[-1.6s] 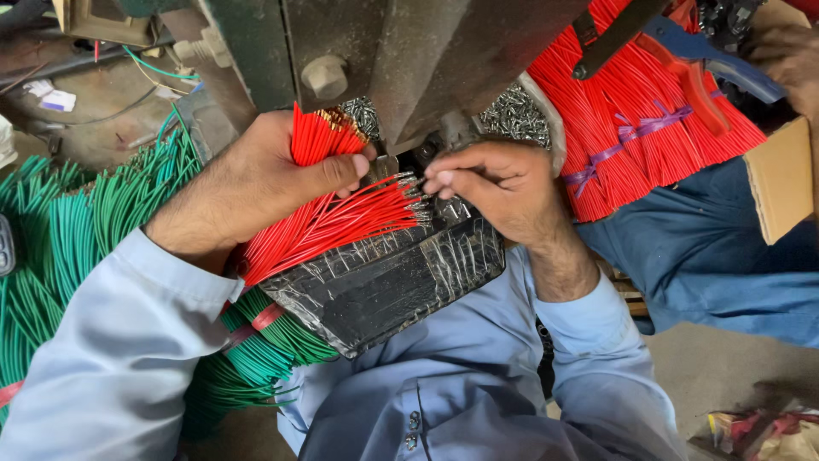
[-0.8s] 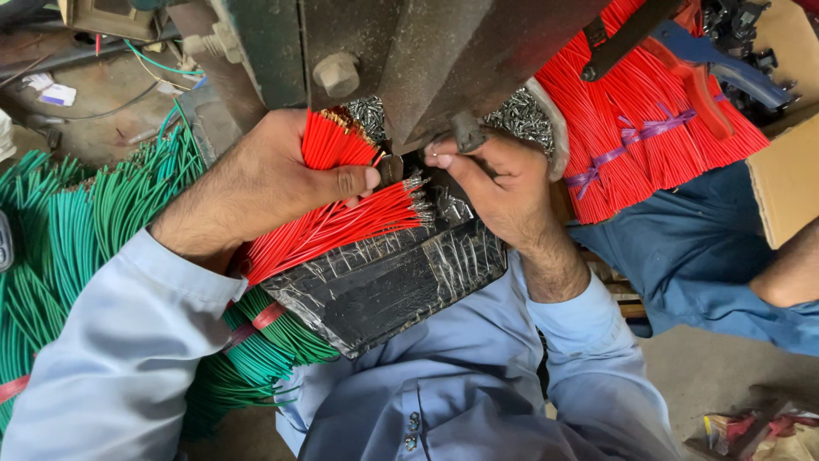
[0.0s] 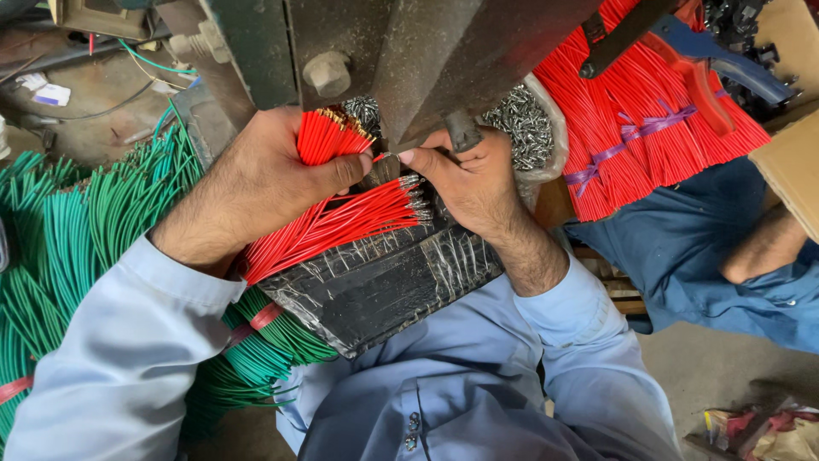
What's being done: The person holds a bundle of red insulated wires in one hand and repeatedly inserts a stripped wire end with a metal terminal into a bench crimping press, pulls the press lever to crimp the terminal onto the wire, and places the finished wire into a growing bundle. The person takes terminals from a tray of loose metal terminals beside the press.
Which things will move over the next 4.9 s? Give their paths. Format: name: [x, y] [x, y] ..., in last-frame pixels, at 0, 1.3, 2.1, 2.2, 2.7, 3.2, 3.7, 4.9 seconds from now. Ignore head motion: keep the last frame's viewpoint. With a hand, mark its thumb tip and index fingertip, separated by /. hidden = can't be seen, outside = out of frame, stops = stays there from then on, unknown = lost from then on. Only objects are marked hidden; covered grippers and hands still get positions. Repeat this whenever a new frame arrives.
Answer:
bundle of red wires: [329, 138] [328, 137] [330, 138] [329, 136] [345, 147] [331, 138] stops
small metal terminal: hidden hidden hidden hidden hidden hidden [437, 191] [402, 155]
left hand: [362, 166]/[363, 161] [356, 173]/[364, 167] [362, 167]/[364, 165] [362, 163]/[359, 166] [376, 181]/[365, 169] [367, 175]/[373, 168] [371, 179]/[373, 163] [360, 168]/[361, 171]
right hand: [408, 156]/[411, 157] [444, 154]/[435, 147] [410, 154]/[423, 166] [408, 154]/[426, 162] [457, 200]/[456, 181] [467, 181]/[463, 168] [450, 196]/[452, 181] [414, 150]/[411, 141]

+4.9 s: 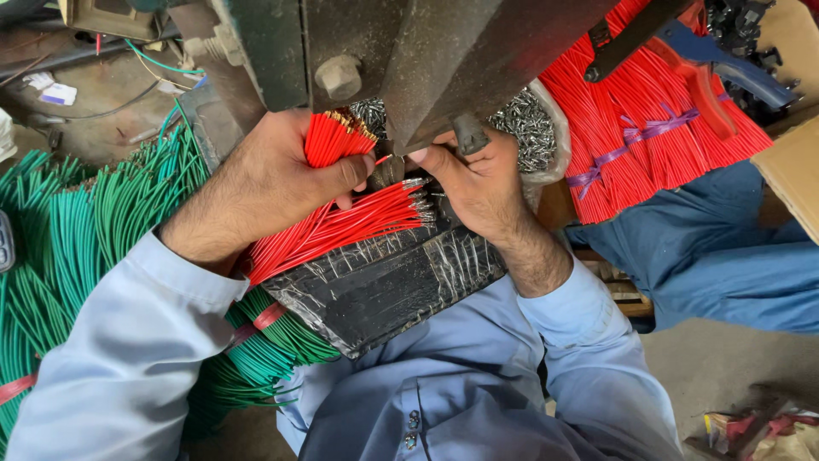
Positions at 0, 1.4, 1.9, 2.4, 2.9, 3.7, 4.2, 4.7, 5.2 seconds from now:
small metal terminal: hidden hidden hidden hidden hidden hidden [459, 200] [459, 175] [456, 164]
left hand: [363, 169]/[363, 172] [372, 179]/[371, 167] [371, 175]/[371, 171] [364, 170]/[368, 162] [369, 168]/[362, 171] [379, 180]/[377, 171] [369, 171]/[373, 162] stops
right hand: [417, 151]/[414, 142] [450, 184]/[445, 171] [456, 178]/[446, 156] [422, 158]/[421, 147] [413, 157]/[420, 165] [475, 204]/[470, 184] [467, 201]/[468, 191] [472, 179]/[457, 163] [465, 166]/[465, 158]

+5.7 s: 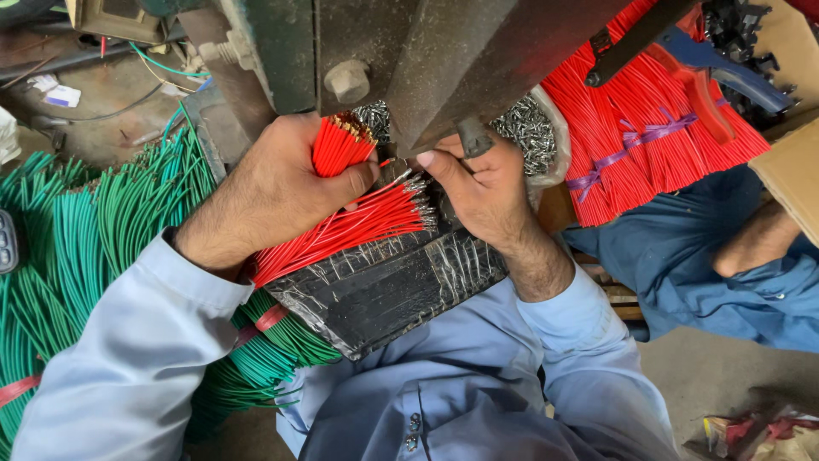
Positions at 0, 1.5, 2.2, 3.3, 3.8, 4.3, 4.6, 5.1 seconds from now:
left hand: [367, 173]/[371, 165] [368, 166]/[363, 152] [374, 181]/[374, 179] [380, 174]/[367, 175] [375, 181]/[376, 171] [370, 168]/[363, 178] [363, 165]/[356, 175] [384, 187]/[371, 166]
right hand: [424, 156]/[422, 154] [408, 157]/[410, 158] [458, 205]/[456, 194] [422, 154]/[421, 144] [411, 161]/[417, 164] [409, 159]/[417, 163] [403, 159]/[411, 161] [498, 145]/[495, 119]

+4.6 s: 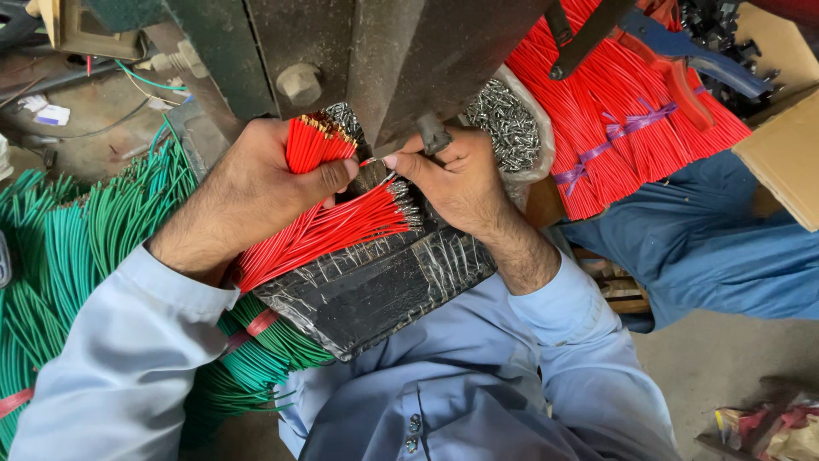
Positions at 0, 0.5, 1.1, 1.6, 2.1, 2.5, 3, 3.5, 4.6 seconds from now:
bundle of red wires: [316, 145] [333, 154] [323, 148] stops
left hand: [350, 169]/[345, 179] [371, 190]/[359, 170] [361, 179]/[362, 176] [360, 177]/[362, 174] [359, 173]/[357, 168] [357, 171]/[360, 166] [356, 170]/[352, 174] [359, 181]/[363, 179] [357, 172]/[358, 175]
right hand: [392, 162]/[400, 163] [486, 143]/[481, 118] [513, 125]/[505, 115] [458, 208]/[445, 199] [434, 151]/[432, 149] [401, 164]/[402, 160] [400, 162]/[413, 163] [455, 196]/[448, 178] [405, 161]/[408, 159]

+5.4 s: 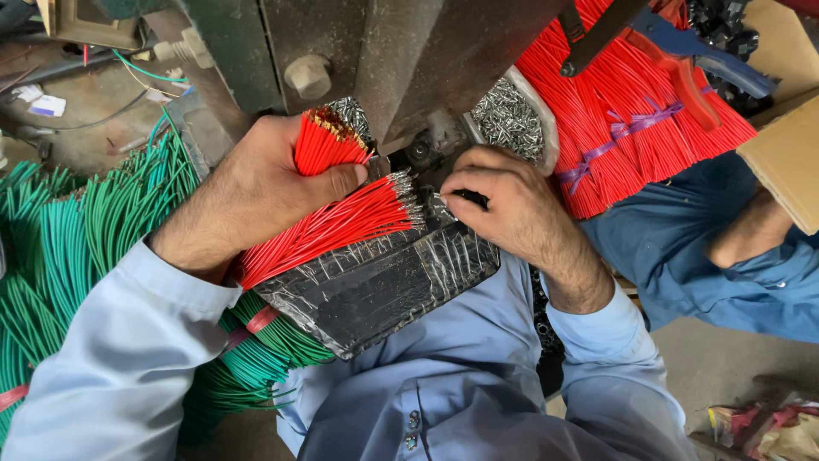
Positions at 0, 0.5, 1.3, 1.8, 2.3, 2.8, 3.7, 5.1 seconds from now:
small metal terminal: [439, 196] [436, 152] [390, 159] hidden hidden hidden hidden hidden
right hand: [449, 201]/[449, 190] [448, 149]/[442, 140] [402, 158]/[412, 156] [448, 183]/[445, 175] [411, 152]/[410, 145] [399, 155]/[404, 156] [430, 178]/[424, 168] [402, 157]/[408, 163]

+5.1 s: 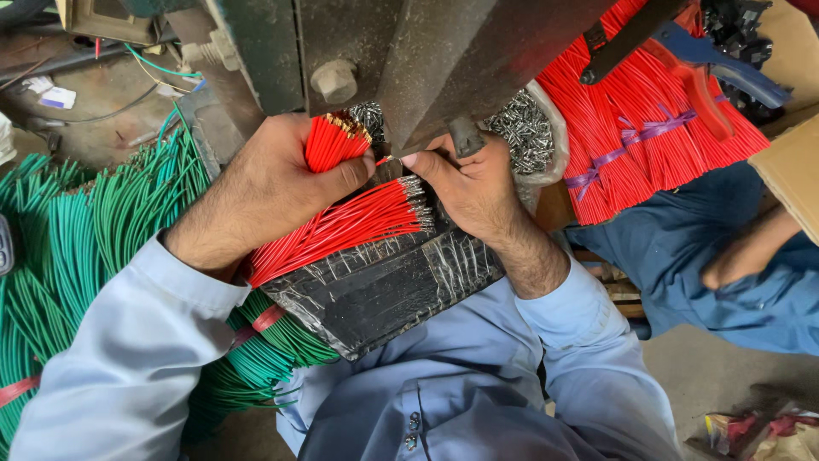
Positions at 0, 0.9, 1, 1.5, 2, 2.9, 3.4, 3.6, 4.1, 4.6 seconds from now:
bundle of red wires: [334, 143] [336, 144] [337, 142] [335, 141] [334, 140] [336, 140] [332, 140] [351, 153] [338, 143] [337, 140]
small metal terminal: hidden hidden hidden hidden hidden hidden hidden hidden [434, 151] [398, 155]
left hand: [369, 169]/[362, 176] [371, 174]/[369, 164] [372, 178]/[364, 169] [364, 166]/[364, 166] [366, 163]/[361, 172] [367, 169]/[370, 168] [365, 168]/[368, 167] [376, 188]/[367, 177] [369, 175]/[373, 166] [369, 166]/[369, 166]
right hand: [410, 158]/[416, 163] [449, 194]/[447, 187] [457, 178]/[458, 171] [417, 154]/[416, 151] [405, 158]/[413, 162] [406, 157]/[411, 158] [413, 170]/[407, 157] [456, 182]/[450, 170] [446, 153]/[438, 148] [411, 156]/[414, 156]

